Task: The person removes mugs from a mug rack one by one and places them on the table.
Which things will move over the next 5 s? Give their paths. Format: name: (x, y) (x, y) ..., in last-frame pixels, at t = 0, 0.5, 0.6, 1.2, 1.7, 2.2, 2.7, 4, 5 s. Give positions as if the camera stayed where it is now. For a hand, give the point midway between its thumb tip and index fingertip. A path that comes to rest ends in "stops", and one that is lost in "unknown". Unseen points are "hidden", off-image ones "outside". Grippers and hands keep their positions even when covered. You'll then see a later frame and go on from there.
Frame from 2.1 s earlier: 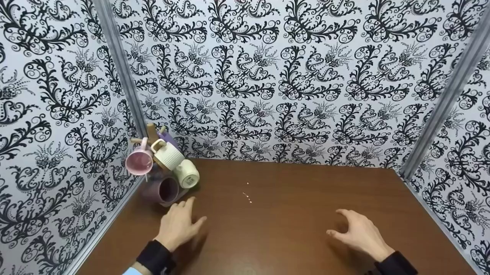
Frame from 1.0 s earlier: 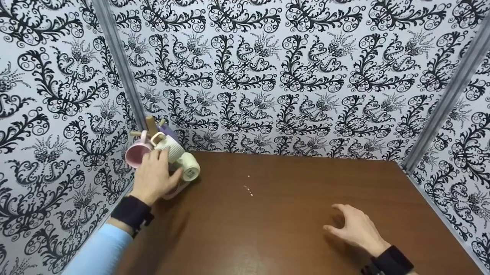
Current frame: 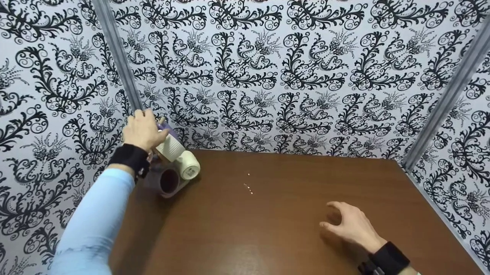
wooden mug rack with hanging mugs: (162, 157) (160, 158) (161, 158) (161, 157) (163, 158) (165, 158) (171, 157) (209, 159) (237, 155)
cream ribbed mug: (171, 147) (170, 147) (170, 147) (171, 147) (171, 147) (172, 148) (178, 147) (218, 150) (243, 152)
dark mauve mug: (163, 180) (162, 181) (162, 180) (164, 181) (166, 180) (167, 180) (171, 179) (207, 183) (233, 179)
left hand: (161, 127) (160, 124) (159, 121) (158, 123) (159, 122) (160, 123) (167, 123) (209, 125) (236, 122)
right hand: (326, 216) (307, 207) (299, 203) (273, 174) (258, 155) (254, 150) (247, 153) (220, 138) (241, 139)

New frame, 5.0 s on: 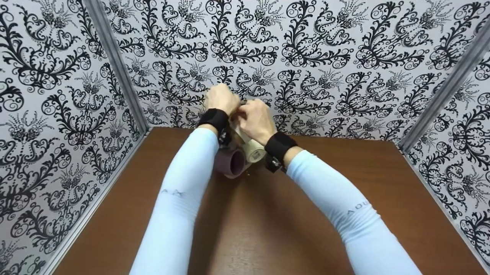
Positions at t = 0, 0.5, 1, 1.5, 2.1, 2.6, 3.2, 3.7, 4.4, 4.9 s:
wooden mug rack with hanging mugs: (234, 137) (258, 138) (280, 140) (283, 140) (280, 141) (277, 138) stops
cream ribbed mug: (241, 134) (265, 131) (286, 131) (289, 131) (288, 132) (292, 129) stops
dark mauve mug: (230, 162) (253, 162) (272, 165) (273, 166) (273, 167) (270, 166) stops
left hand: (233, 102) (257, 102) (280, 103) (280, 102) (282, 103) (287, 105) (271, 114) (245, 142) (236, 176) (231, 182)
right hand: (239, 119) (261, 119) (286, 122) (290, 120) (292, 121) (294, 116) (300, 123) (290, 126) stops

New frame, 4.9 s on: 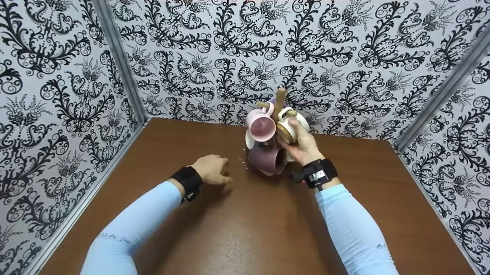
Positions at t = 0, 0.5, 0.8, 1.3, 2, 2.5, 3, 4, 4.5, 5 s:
cream ribbed mug: (292, 127) (294, 127) (296, 127) (300, 127) (302, 128) (301, 131) (296, 138) (279, 148) (272, 153) (267, 157)
left hand: (230, 175) (227, 181) (227, 182) (228, 182) (233, 179) (235, 178) (244, 168) (248, 157) (248, 155) (253, 163)
right hand: (289, 122) (291, 121) (293, 121) (299, 121) (301, 125) (299, 128) (293, 136) (275, 147) (268, 154) (263, 158)

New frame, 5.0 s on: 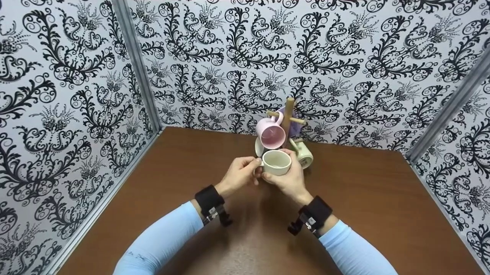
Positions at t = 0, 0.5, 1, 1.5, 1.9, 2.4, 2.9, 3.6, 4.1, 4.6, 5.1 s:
cream ribbed mug: (276, 164) (273, 168) (269, 169) (262, 176) (252, 177) (237, 172) (222, 169) (199, 169) (180, 169) (166, 172) (159, 177)
left hand: (262, 169) (258, 176) (256, 176) (248, 178) (237, 178) (224, 175) (207, 176) (186, 179) (171, 181) (157, 183) (148, 185)
right hand: (272, 165) (268, 169) (264, 171) (260, 177) (258, 180) (266, 189) (273, 197) (285, 202) (288, 203) stops

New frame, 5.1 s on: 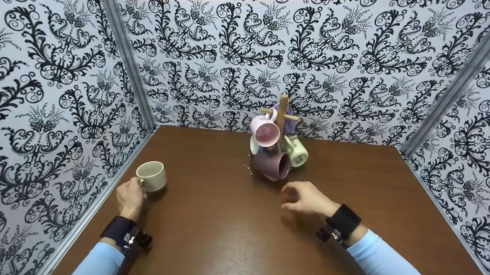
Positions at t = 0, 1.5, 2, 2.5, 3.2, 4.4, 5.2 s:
left hand: (142, 185) (138, 191) (139, 191) (134, 191) (149, 182) (194, 185) (203, 193)
right hand: (284, 202) (280, 205) (280, 202) (282, 194) (289, 180) (286, 169) (280, 165)

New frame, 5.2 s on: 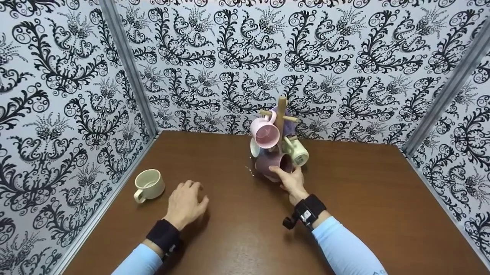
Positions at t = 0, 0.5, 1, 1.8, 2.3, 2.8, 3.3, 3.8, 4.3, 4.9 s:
dark mauve mug: (274, 164) (279, 164) (285, 163) (288, 161) (286, 164) (285, 165) (284, 168) (286, 172) (285, 175) (281, 179)
left hand: (205, 195) (206, 199) (209, 200) (211, 201) (211, 202) (210, 204) (210, 203) (214, 204) (220, 201) (235, 197)
right hand: (281, 166) (285, 165) (290, 156) (293, 150) (291, 152) (289, 153) (288, 156) (288, 161) (286, 165) (281, 170)

